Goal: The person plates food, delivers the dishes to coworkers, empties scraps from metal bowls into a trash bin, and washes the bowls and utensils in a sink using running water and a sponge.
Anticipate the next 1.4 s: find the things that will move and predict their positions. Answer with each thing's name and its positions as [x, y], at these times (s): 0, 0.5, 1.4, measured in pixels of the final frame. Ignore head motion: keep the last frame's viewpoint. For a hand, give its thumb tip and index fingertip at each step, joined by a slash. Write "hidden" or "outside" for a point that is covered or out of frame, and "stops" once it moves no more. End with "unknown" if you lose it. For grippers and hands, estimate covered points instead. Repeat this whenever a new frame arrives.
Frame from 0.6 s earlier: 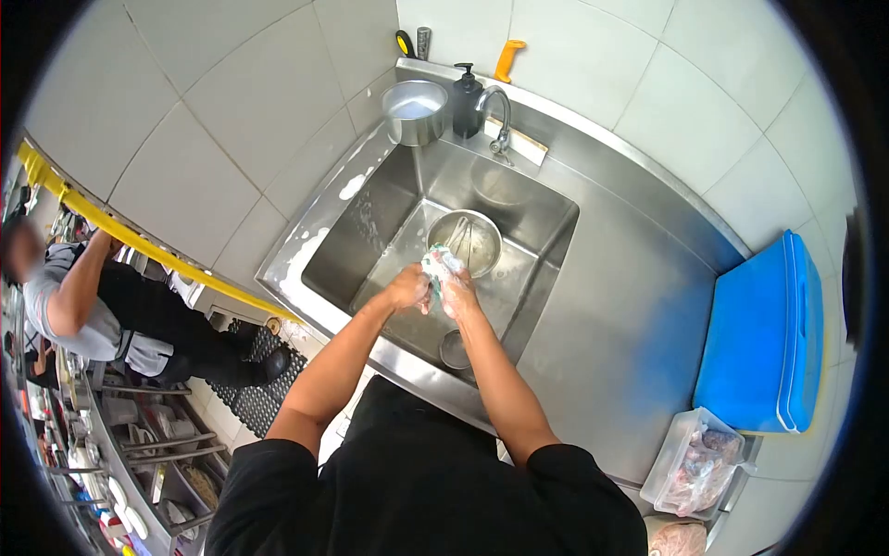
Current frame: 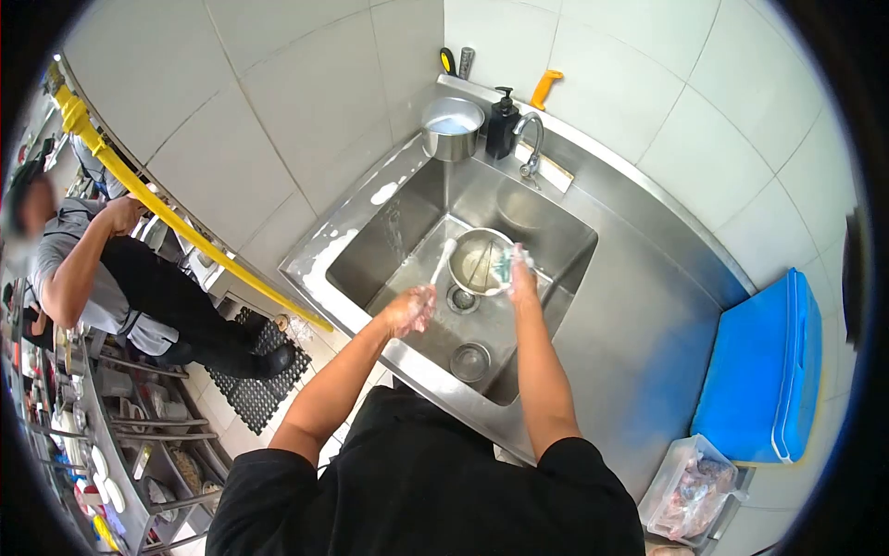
soapy green sponge: [506, 265] [462, 269] [436, 293]
metal spoon: [438, 272] [459, 273] [417, 290]
left hand: [436, 291]/[435, 305] [447, 299]/[447, 311] [410, 287]/[412, 285]
right hand: [515, 245]/[504, 248] [464, 246]/[459, 249] [427, 304]/[436, 293]

